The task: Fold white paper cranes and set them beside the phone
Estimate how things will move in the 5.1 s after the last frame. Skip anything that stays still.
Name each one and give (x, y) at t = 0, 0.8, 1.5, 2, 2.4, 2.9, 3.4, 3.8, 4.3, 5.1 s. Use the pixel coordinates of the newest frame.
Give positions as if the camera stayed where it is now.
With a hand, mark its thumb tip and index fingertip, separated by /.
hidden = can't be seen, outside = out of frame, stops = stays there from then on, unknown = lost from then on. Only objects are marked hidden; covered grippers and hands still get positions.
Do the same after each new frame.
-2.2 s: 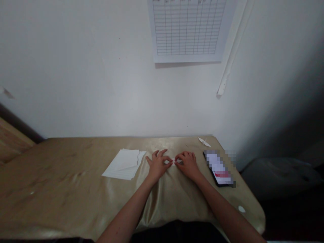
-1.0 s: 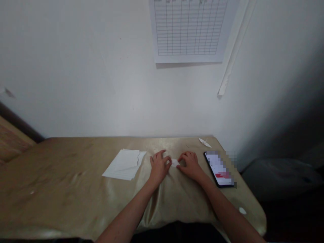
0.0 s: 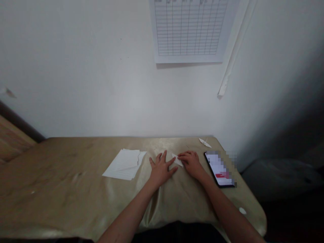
left hand: (176, 168)/(176, 158) (172, 166)/(174, 159) (166, 163)/(168, 163) (167, 164)/(167, 164) (172, 165)/(174, 161) (174, 164)/(174, 162) (174, 162)/(173, 162) stops

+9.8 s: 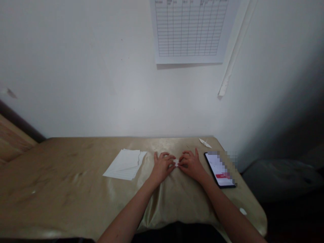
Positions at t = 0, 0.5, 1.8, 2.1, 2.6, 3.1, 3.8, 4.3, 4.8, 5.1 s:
left hand: (175, 167)/(176, 166) (175, 166)/(175, 165) (174, 165)/(174, 163) (175, 164)/(174, 163) (174, 165)/(174, 163) (172, 165)/(174, 162) (175, 165)/(175, 163) (173, 164)/(174, 162) (173, 165)/(174, 163) (171, 162)/(172, 161)
right hand: (179, 166)/(178, 167) (180, 165)/(179, 166) (179, 163)/(180, 164) (179, 163)/(180, 164) (179, 163)/(180, 164) (182, 163)/(179, 163) (180, 163)/(179, 162) (183, 164)/(179, 160) (183, 164)/(180, 161) (180, 165)/(182, 163)

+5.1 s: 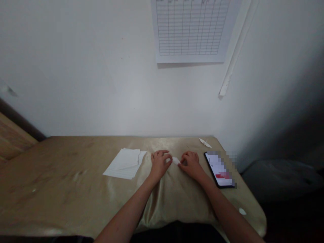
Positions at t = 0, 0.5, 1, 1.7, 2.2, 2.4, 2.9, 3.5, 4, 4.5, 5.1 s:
right hand: (180, 164)/(182, 163) (179, 163)/(179, 162) (181, 161)/(180, 160) (179, 163)/(175, 159) (178, 163)/(175, 160) (179, 162)/(175, 160) (178, 162)/(176, 161) (178, 160)/(176, 161) (178, 160)/(178, 162) stops

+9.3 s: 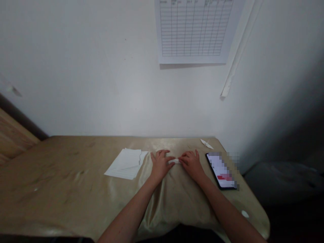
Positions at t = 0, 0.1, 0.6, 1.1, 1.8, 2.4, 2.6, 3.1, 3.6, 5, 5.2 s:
left hand: (173, 164)/(175, 159) (173, 163)/(176, 158) (174, 164)/(177, 160) (173, 163)/(174, 160) (173, 164)/(174, 160) (173, 160)/(175, 159) (173, 157)/(172, 152) (174, 159)/(176, 158) (174, 159)/(176, 159) (175, 160)/(174, 161) (174, 161)/(174, 161)

